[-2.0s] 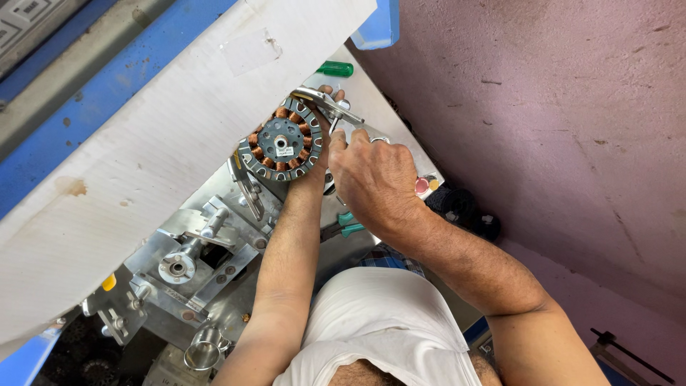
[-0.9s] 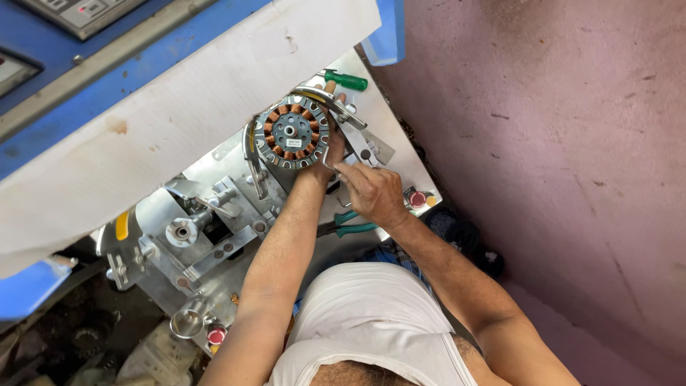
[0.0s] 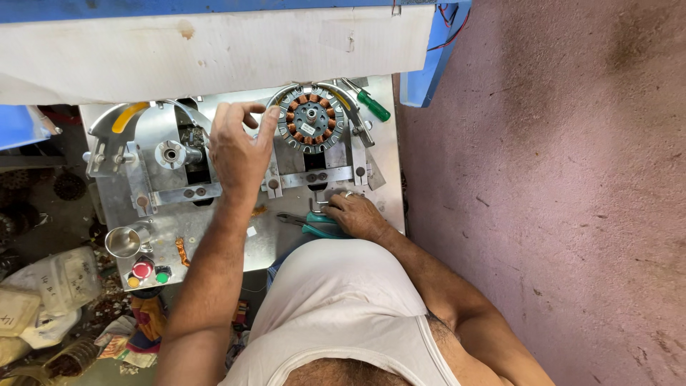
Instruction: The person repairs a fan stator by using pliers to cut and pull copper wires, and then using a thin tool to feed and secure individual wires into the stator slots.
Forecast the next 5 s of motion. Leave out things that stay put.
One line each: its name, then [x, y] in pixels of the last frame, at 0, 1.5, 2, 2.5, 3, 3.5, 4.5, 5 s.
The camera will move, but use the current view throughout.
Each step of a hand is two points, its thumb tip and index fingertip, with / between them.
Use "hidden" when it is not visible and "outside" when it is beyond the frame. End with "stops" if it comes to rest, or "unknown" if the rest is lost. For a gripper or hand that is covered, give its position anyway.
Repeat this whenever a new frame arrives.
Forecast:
left hand: [277, 112]/[263, 117] [297, 167]/[295, 169] [303, 172]/[299, 172] [320, 184]/[316, 182] [326, 189]/[323, 186] [330, 196]/[326, 191] [336, 206]/[332, 201] [337, 209]/[332, 204]
right hand: [333, 215]/[324, 209] [372, 242]/[372, 217] [372, 247]/[372, 220] [376, 250]/[373, 221] stops

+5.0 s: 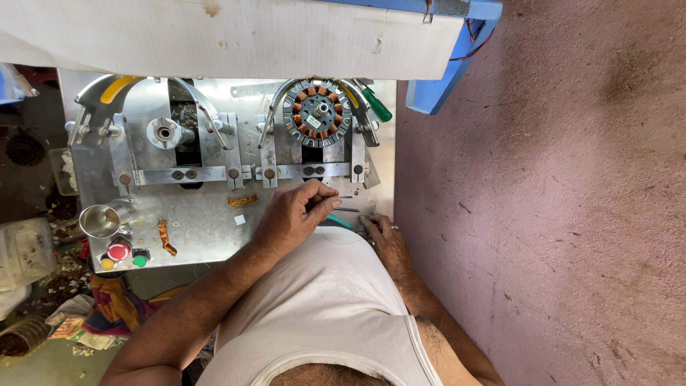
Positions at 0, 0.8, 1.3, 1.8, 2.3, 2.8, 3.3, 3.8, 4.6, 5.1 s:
left hand: [337, 204]/[332, 199] [339, 205]/[333, 199] [340, 203]/[334, 197] [340, 205]/[335, 199] [340, 204]/[334, 199] [341, 207]/[334, 202] [343, 218]/[336, 213] [327, 233]/[320, 227] [341, 203]/[346, 182] [338, 200]/[338, 192]
right hand: [365, 245]/[364, 219] [363, 244]/[363, 218] [363, 247]/[364, 220] [363, 247]/[364, 219] [363, 246]/[363, 219] [366, 243]/[365, 217] [358, 195]/[359, 183] [344, 171]/[338, 165] [354, 207]/[352, 200] [358, 207]/[354, 204]

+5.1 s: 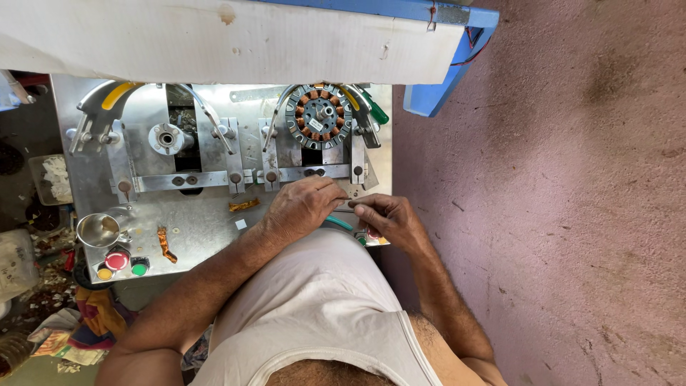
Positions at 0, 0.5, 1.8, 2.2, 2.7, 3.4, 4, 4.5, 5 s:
left hand: [341, 204]/[341, 196] [339, 215]/[339, 207] [252, 233]/[253, 227] [235, 248]/[240, 243] stops
right hand: [360, 210]/[355, 207] [343, 140]/[333, 143] [312, 101]/[323, 108] [340, 101]/[344, 103] [316, 91]/[331, 103] [325, 90]/[335, 98] [343, 95]/[351, 105] [310, 115]/[321, 115] [324, 88]/[333, 98]

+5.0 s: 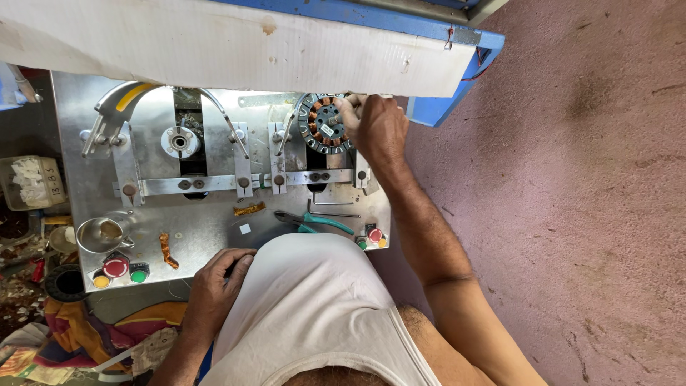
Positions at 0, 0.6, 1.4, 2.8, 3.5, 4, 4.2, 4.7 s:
left hand: [251, 260]/[254, 254] [249, 261]/[253, 256] [203, 278]/[197, 289] [185, 280]/[192, 277] [180, 277]/[187, 280] [184, 279]/[192, 276] [185, 277]/[194, 275] [188, 258]/[199, 262]
right hand: [342, 102]/[349, 112] [360, 125]/[366, 127] [391, 157]/[393, 152] [393, 141]/[387, 149] [395, 140]/[388, 147] [395, 139]/[388, 146] [396, 138]/[391, 141] [368, 195]/[375, 185]

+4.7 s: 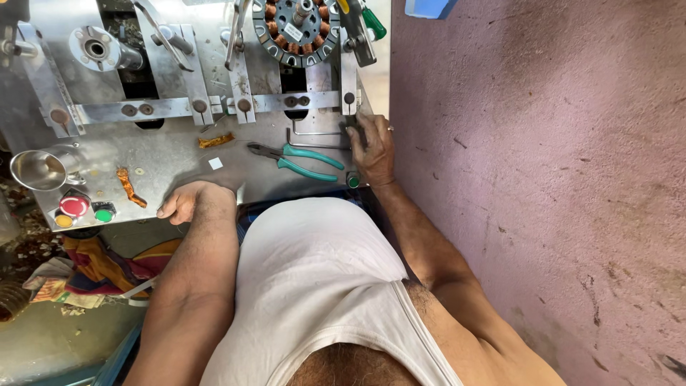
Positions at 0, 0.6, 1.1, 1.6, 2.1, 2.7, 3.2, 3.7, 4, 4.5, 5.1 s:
left hand: [160, 205]/[178, 208] [155, 217]/[174, 214] [152, 217]/[178, 212] [146, 222]/[175, 212] [150, 218]/[181, 212] [152, 217]/[182, 210] [145, 227]/[174, 218] [148, 219]/[177, 215] [153, 215]/[183, 211] [160, 212]/[190, 210] [144, 218]/[174, 214]
right hand: [352, 124]/[360, 112] [376, 100]/[387, 91] [386, 83]/[381, 91] stops

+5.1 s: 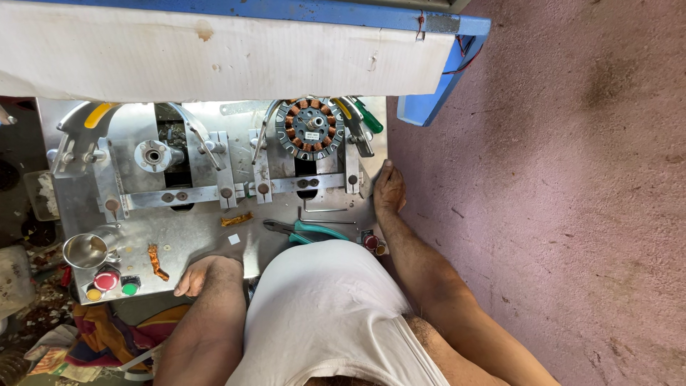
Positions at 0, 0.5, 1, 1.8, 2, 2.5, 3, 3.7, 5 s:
left hand: [172, 283]/[198, 279] [178, 279]/[204, 275] [180, 273]/[207, 272] [178, 277]/[201, 276] [191, 274]/[213, 278] [176, 272]/[203, 265] [188, 267]/[212, 266] [175, 281]/[203, 276] [169, 283]/[177, 273]

